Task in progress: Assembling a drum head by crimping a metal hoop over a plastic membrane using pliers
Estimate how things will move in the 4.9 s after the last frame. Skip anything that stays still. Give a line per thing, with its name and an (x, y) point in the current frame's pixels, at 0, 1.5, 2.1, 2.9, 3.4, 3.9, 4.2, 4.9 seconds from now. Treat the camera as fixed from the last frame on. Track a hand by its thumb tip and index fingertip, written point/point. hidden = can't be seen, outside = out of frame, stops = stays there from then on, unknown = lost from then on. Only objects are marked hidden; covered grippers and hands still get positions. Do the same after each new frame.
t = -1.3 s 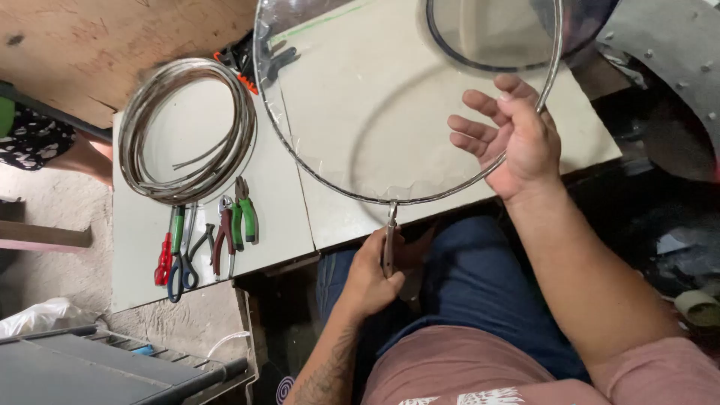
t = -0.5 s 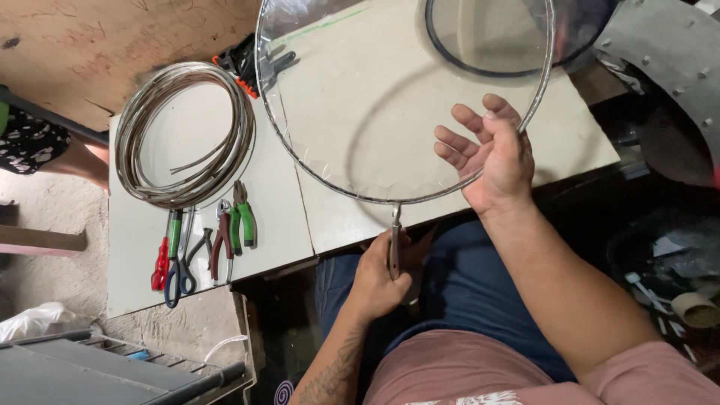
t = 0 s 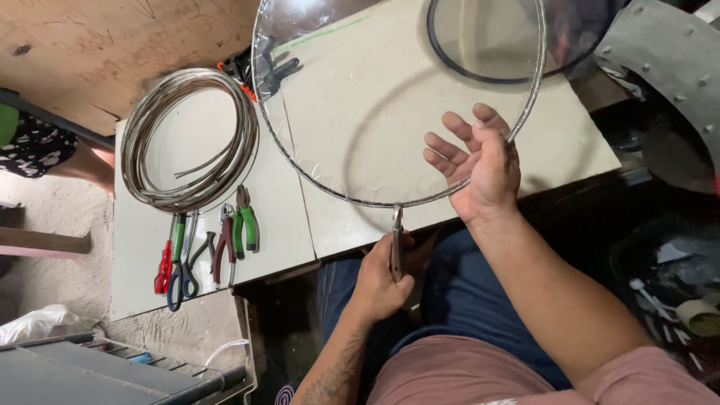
clear drum head with silver metal hoop: (398, 63) (412, 88) (406, 134) (395, 139) stops
silver locking pliers: (397, 242) (397, 255) (313, 226) stops
left hand: (403, 277)/(409, 233) (399, 292)/(401, 254) (332, 240)/(294, 224) (428, 285)/(426, 259) (410, 276)/(402, 247) (412, 283)/(409, 266) stops
right hand: (477, 126)/(480, 111) (478, 136)/(478, 126) (455, 171)/(470, 175) outside outside (531, 227)/(526, 226) outside (678, 182)/(711, 179)

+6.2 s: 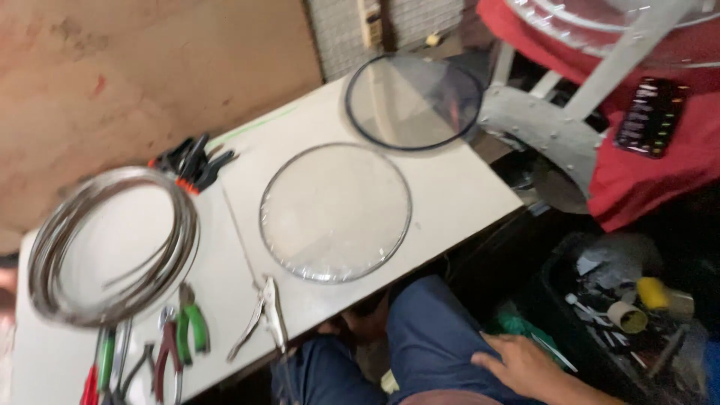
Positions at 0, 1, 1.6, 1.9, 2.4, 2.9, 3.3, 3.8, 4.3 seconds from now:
clear drum head with silver metal hoop: (335, 213) (321, 213) (318, 234) (284, 186) (232, 93) (228, 87) (231, 88) stops
silver locking pliers: (264, 316) (256, 317) (282, 374) (275, 338) (294, 291) (302, 282) (301, 280) (305, 275) (313, 276)
right hand: (476, 358)/(472, 335) (384, 205)/(402, 192) (377, 195)/(382, 197) (354, 141)/(352, 142) (384, 89)/(372, 86) (389, 94)/(377, 90) (386, 102)/(376, 97) (386, 117)/(375, 112) (384, 123)/(373, 118)

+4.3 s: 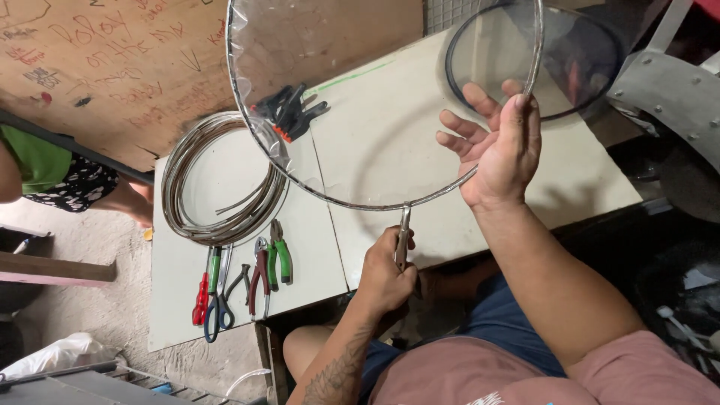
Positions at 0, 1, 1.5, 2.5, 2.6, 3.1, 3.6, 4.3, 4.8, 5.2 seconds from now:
clear drum head with silver metal hoop: (384, 56) (405, 43) (387, 49) (394, 35) (390, 36) (383, 43) (382, 50) (383, 54) (377, 45) (384, 46)
silver locking pliers: (403, 239) (384, 235) (398, 236) (382, 236) (383, 233) (385, 236) (393, 235) (405, 236) (379, 239) (385, 240)
left hand: (405, 268)/(411, 242) (388, 266)/(394, 237) (400, 267)/(406, 245) (385, 263)/(391, 236) (385, 263)/(391, 236) (388, 266)/(396, 241) (397, 266)/(403, 243) (407, 267)/(415, 239) (374, 265)/(375, 234) (386, 265)/(389, 247)
right hand: (524, 96)/(509, 89) (525, 85)/(514, 85) (504, 100)/(496, 102) (522, 82)/(510, 84) (515, 87)/(503, 89) (500, 99)/(488, 102) (491, 111)/(479, 113) (487, 117)/(475, 119) (504, 90)/(496, 94) (500, 93)/(493, 108)

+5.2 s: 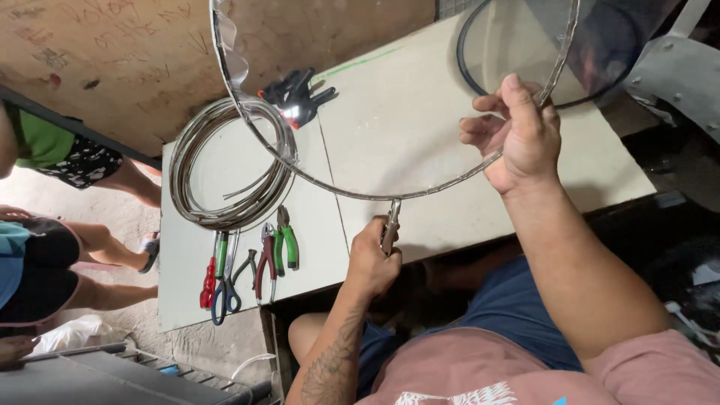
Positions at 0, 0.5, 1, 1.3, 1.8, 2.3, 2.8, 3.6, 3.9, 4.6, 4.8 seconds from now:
clear drum head with silver metal hoop: (395, 27) (399, 22) (390, 28) (383, 24) (403, 22) (408, 50) (401, 78) (436, 77) stops
silver locking pliers: (390, 227) (386, 223) (390, 220) (395, 220) (386, 225) (311, 250) stops
left hand: (391, 252)/(394, 234) (390, 249)/(394, 230) (395, 248)/(401, 227) (399, 245)/(405, 223) (389, 255)/(394, 225) (317, 256)/(327, 243) stops
right hand: (513, 77)/(505, 93) (513, 85)/(503, 103) (498, 94)/(489, 112) (492, 91)/(480, 109) (497, 88)/(489, 104) (495, 108)/(488, 117) (483, 116)/(475, 127) (519, 118)/(512, 128) (522, 120)/(516, 129) (530, 114)/(517, 127) (529, 113)/(518, 127)

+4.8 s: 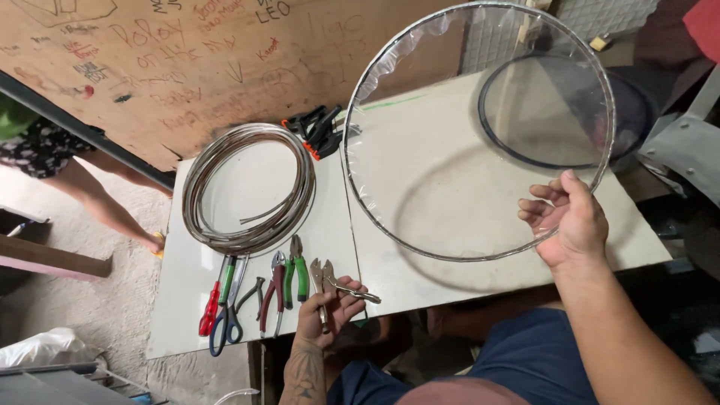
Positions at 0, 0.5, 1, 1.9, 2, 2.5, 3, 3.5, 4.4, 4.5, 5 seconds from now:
clear drum head with silver metal hoop: (479, 132) (483, 135) (500, 152) (495, 154) (495, 154) (496, 156) (503, 153) (501, 155) (500, 161) (504, 159) (527, 133)
silver locking pliers: (330, 288) (327, 273) (352, 257) (362, 266) (362, 266) (358, 265) (362, 273) (368, 282) (371, 285) (372, 284) (367, 276)
left hand: (332, 295)/(349, 282) (349, 303)/(351, 273) (355, 290)/(363, 244) (361, 293)/(368, 254) (362, 292)/(369, 259) (364, 289)/(368, 257) (355, 297)/(370, 262) (354, 304)/(370, 267) (357, 305)/(374, 285) (357, 305)/(372, 290) (374, 303)/(380, 282)
right hand: (567, 175)/(555, 186) (576, 180)/(564, 192) (594, 191)/(583, 204) (588, 194)/(578, 207) (587, 194)/(577, 207) (589, 195)/(578, 208) (606, 180)/(593, 195) (611, 165)/(596, 181) (611, 171)/(593, 188) (614, 172)/(597, 188) (638, 165)/(617, 180)

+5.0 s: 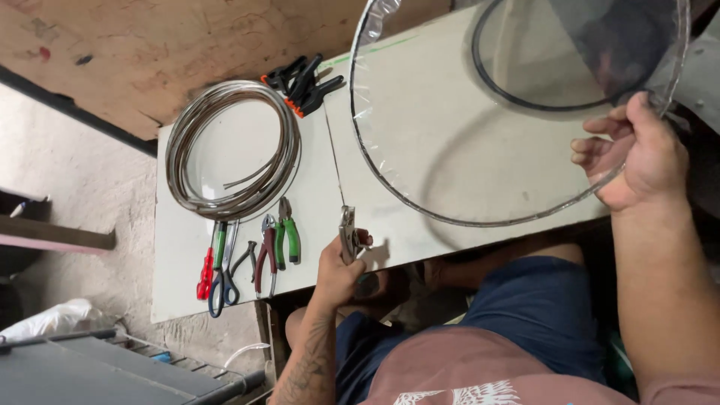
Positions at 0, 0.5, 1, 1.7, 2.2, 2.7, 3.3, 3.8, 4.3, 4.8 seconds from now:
clear drum head with silver metal hoop: (519, 70) (512, 71) (503, 75) (505, 103) (453, 167) (473, 191) (476, 204) (454, 196) (474, 207) (485, 256)
silver locking pliers: (349, 234) (379, 243) (389, 240) (354, 231) (341, 225) stops
left hand: (361, 261)/(367, 240) (378, 271)/(388, 240) (385, 264)/(394, 244) (356, 252)/(340, 230) (336, 212)/(321, 202) (320, 210)/(341, 212) (318, 216)/(339, 218) (314, 221)/(342, 203) (302, 224)/(289, 205) (309, 235)/(303, 202)
right hand: (639, 97)/(615, 116) (635, 97)/(609, 117) (629, 103)/(605, 121) (565, 154)/(562, 141) (538, 207)/(524, 195) (569, 158)/(495, 150) (567, 169)/(476, 165) (552, 170)/(567, 151) (639, 182)/(667, 148) (656, 215)/(641, 212)

